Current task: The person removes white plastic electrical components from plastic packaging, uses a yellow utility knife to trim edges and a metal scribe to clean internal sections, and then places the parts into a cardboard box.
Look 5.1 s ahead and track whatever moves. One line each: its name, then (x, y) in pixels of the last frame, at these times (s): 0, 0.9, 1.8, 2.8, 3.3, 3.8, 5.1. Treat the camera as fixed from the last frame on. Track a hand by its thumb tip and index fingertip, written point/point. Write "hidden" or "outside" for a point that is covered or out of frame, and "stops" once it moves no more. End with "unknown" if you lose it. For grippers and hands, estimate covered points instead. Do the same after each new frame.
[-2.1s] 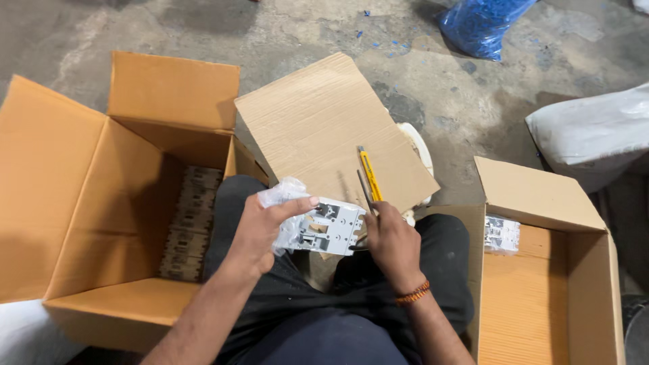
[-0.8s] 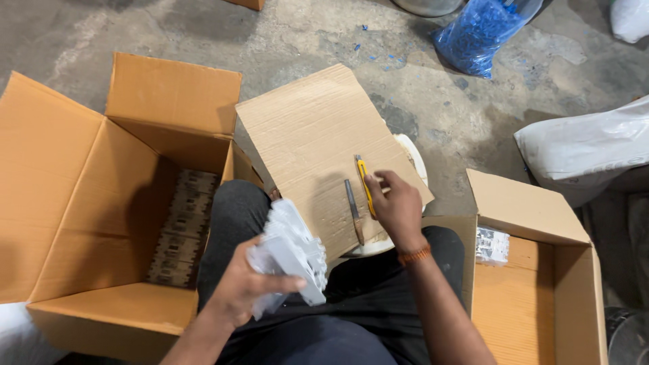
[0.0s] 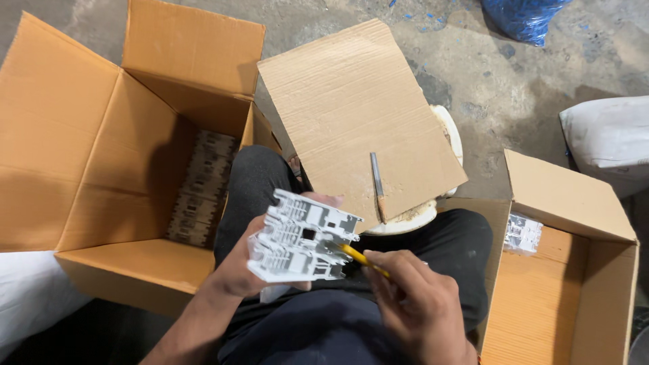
white plastic electrical component: (304, 238) (314, 255) (318, 239) (333, 288) (337, 288) (337, 286) (339, 231)
clear plastic bag: (272, 290) (269, 262) (285, 295) (289, 300) (292, 295) (292, 296) (297, 255)
yellow utility knife: (363, 260) (348, 262) (387, 271) (359, 275) (362, 281) (363, 279) (395, 172)
left hand: (300, 293)/(325, 203) (308, 302)/(334, 217) (318, 294)/(334, 201) (331, 248)/(355, 271) (337, 249)/(353, 283) (331, 249)/(351, 274) (320, 238)/(343, 219)
right hand: (369, 272)/(371, 257) (364, 280)/(363, 265) (390, 285)/(395, 268) (387, 292)/(368, 270) (385, 296)/(370, 277) (390, 294)/(374, 275) (369, 287)/(383, 243)

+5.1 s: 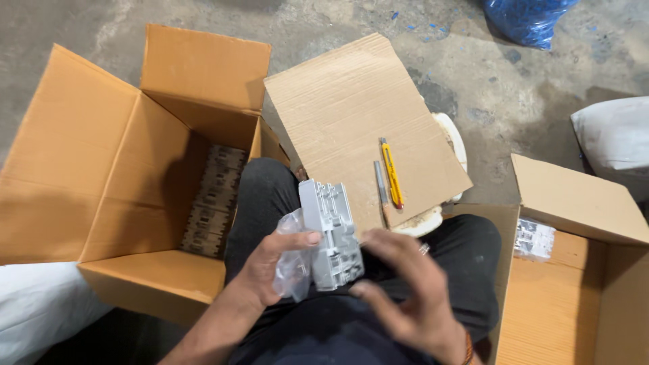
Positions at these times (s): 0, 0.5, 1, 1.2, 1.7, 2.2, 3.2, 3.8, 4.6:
white plastic electrical component: (331, 234) (367, 204) (355, 261) (354, 264) (350, 261) (347, 259) (399, 237) (386, 242) (378, 243)
clear plastic bag: (291, 259) (314, 250) (304, 218) (315, 226) (337, 238) (340, 228) (331, 220) (326, 196) (389, 239)
left hand: (312, 241)/(335, 222) (315, 209)/(337, 206) (273, 180)/(311, 189) (286, 190)/(329, 197) (304, 203)/(318, 204) (355, 249)/(321, 206) (322, 202)/(319, 195) (363, 241)/(354, 240) (385, 253)/(381, 253)
right hand: (361, 288)/(371, 244) (385, 247)/(402, 220) (381, 287)/(371, 235) (354, 285)/(339, 232) (382, 271)/(365, 244) (366, 275)/(354, 246) (430, 289)/(446, 254) (405, 269)/(414, 249) (373, 290)/(394, 230)

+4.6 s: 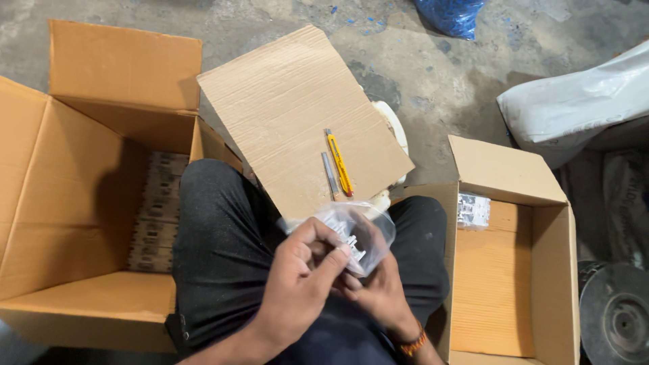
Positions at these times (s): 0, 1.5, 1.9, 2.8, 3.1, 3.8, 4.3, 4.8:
white plastic electrical component: (340, 238) (422, 246) (512, 223) hidden hidden hidden hidden hidden
clear plastic bag: (350, 233) (421, 246) (512, 223) hidden hidden hidden hidden hidden
white plastic electrical component: hidden hidden hidden hidden (202, 207) (202, 207) (208, 205) (129, 163)
clear plastic bag: hidden hidden hidden hidden (202, 207) (202, 207) (208, 205) (133, 164)
left hand: (346, 248)/(342, 247) (348, 241)/(349, 229) (322, 258)/(315, 244) (211, 209)/(206, 202) (125, 199)/(127, 196) (203, 202)/(205, 205) (198, 202)/(198, 204) (123, 177)/(128, 173)
right hand: (338, 285)/(355, 223) (448, 242)/(444, 231) (533, 230)/(526, 228) (468, 217)/(460, 223) (391, 200)/(391, 208) unknown

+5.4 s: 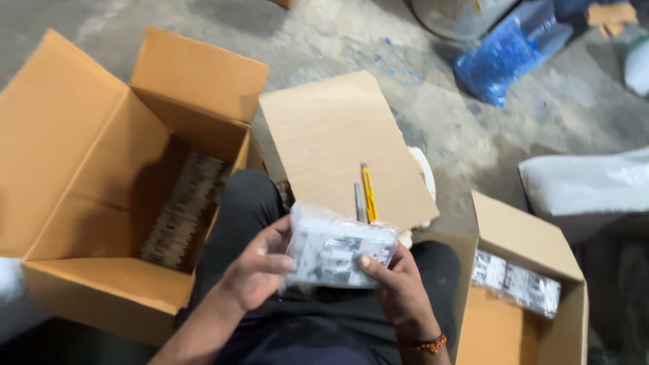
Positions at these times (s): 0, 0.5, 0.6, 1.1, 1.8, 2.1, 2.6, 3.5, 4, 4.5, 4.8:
white plastic electrical component: (340, 253) (342, 249) (337, 249) (334, 248) (335, 254) (343, 257) (344, 256) (367, 246) (342, 246) (338, 251) (331, 246)
clear plastic bag: (340, 248) (346, 246) (347, 245) (346, 246) (349, 250) (354, 254) (355, 256) (294, 212) (290, 227) (294, 221) (303, 210)
left hand: (296, 258)/(307, 222) (322, 240)/(318, 224) (320, 236)/(316, 221) (316, 226)/(320, 223) (299, 209)/(309, 216) (306, 207)/(314, 201) (314, 215)/(315, 209) (241, 184)/(245, 182) (293, 235)/(299, 219) (294, 203)/(295, 198) (329, 241)/(317, 227)
right hand: (360, 260)/(359, 231) (397, 262)/(401, 257) (413, 269)/(402, 261) (384, 267)/(377, 244) (375, 263)/(371, 243) (368, 274)/(365, 244) (373, 274)/(370, 247) (398, 262)/(389, 236) (377, 261)/(367, 238) (366, 263)/(360, 238) (354, 256)/(350, 230)

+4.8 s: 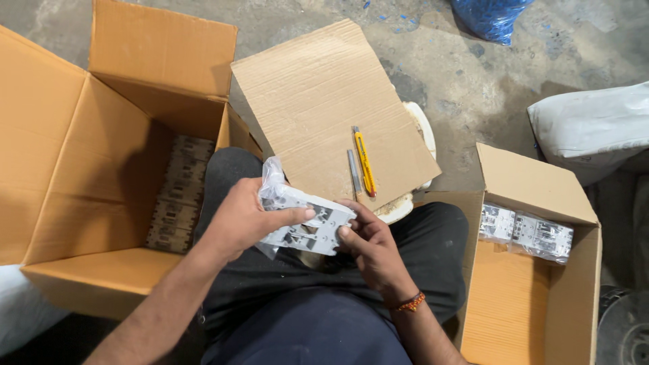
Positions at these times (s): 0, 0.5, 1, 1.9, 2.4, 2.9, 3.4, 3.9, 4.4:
metal scribe with wooden handle: (355, 176) (364, 171) (381, 216) (384, 184) (383, 179) (383, 179) (381, 182) (393, 214) (407, 216)
white plastic electrical component: (309, 223) (331, 174) (366, 176) (373, 171) (375, 169) (373, 170) (371, 172) (368, 172) (367, 185)
clear plastic bag: (272, 188) (326, 146) (384, 136) (390, 135) (390, 132) (387, 133) (388, 132) (382, 133) (336, 140)
left hand: (309, 218)/(299, 203) (334, 175)/(317, 145) (395, 169)/(369, 142) (393, 164)/(370, 144) (392, 158)/(371, 144) (392, 158)/(373, 140) (391, 160)/(369, 138) (388, 165)/(368, 136) (373, 162)/(366, 160)
right hand: (342, 230)/(337, 204) (360, 184)/(369, 186) (383, 230)/(379, 247) (377, 190)/(377, 213) (377, 192)/(380, 215) (377, 191)/(379, 213) (375, 195)/(377, 217) (390, 231)/(397, 256) (399, 218)/(384, 222)

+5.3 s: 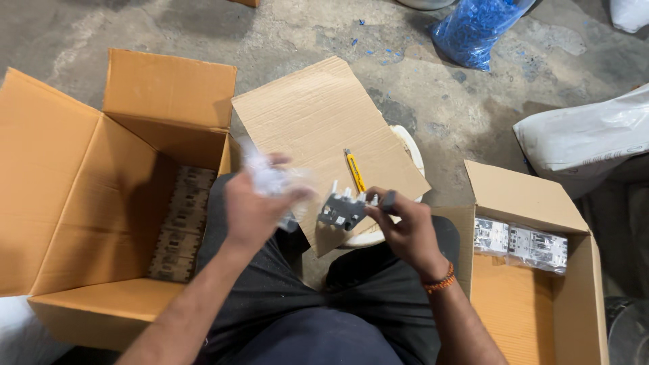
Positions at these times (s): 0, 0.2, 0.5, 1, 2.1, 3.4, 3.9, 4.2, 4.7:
metal scribe with wooden handle: (387, 202) (381, 204) (424, 214) (366, 229) (361, 213) (354, 203) (392, 225) (380, 190) (371, 197)
white plastic electrical component: (343, 210) (348, 214) (343, 213) (351, 197) (350, 197) (347, 198) (335, 194) (315, 229) (322, 253)
clear plastic bag: (269, 177) (357, 193) (367, 182) (364, 154) (370, 165) (365, 163) (331, 151) (288, 184) (248, 198)
left hand: (311, 197)/(291, 168) (355, 224)/(349, 181) (356, 201)/(351, 188) (368, 181)/(351, 157) (357, 183)/(352, 175) (356, 183)/(351, 172) (344, 185)/(337, 175) (321, 217)/(318, 207) (286, 202)/(288, 202)
right hand: (369, 209)/(373, 199) (363, 212)/(368, 198) (408, 220)/(401, 230) (368, 242)/(373, 264) (362, 221)/(365, 244) (353, 211)/(359, 235) (394, 236)/(389, 250) (382, 208)/(388, 199) (358, 262)/(349, 245)

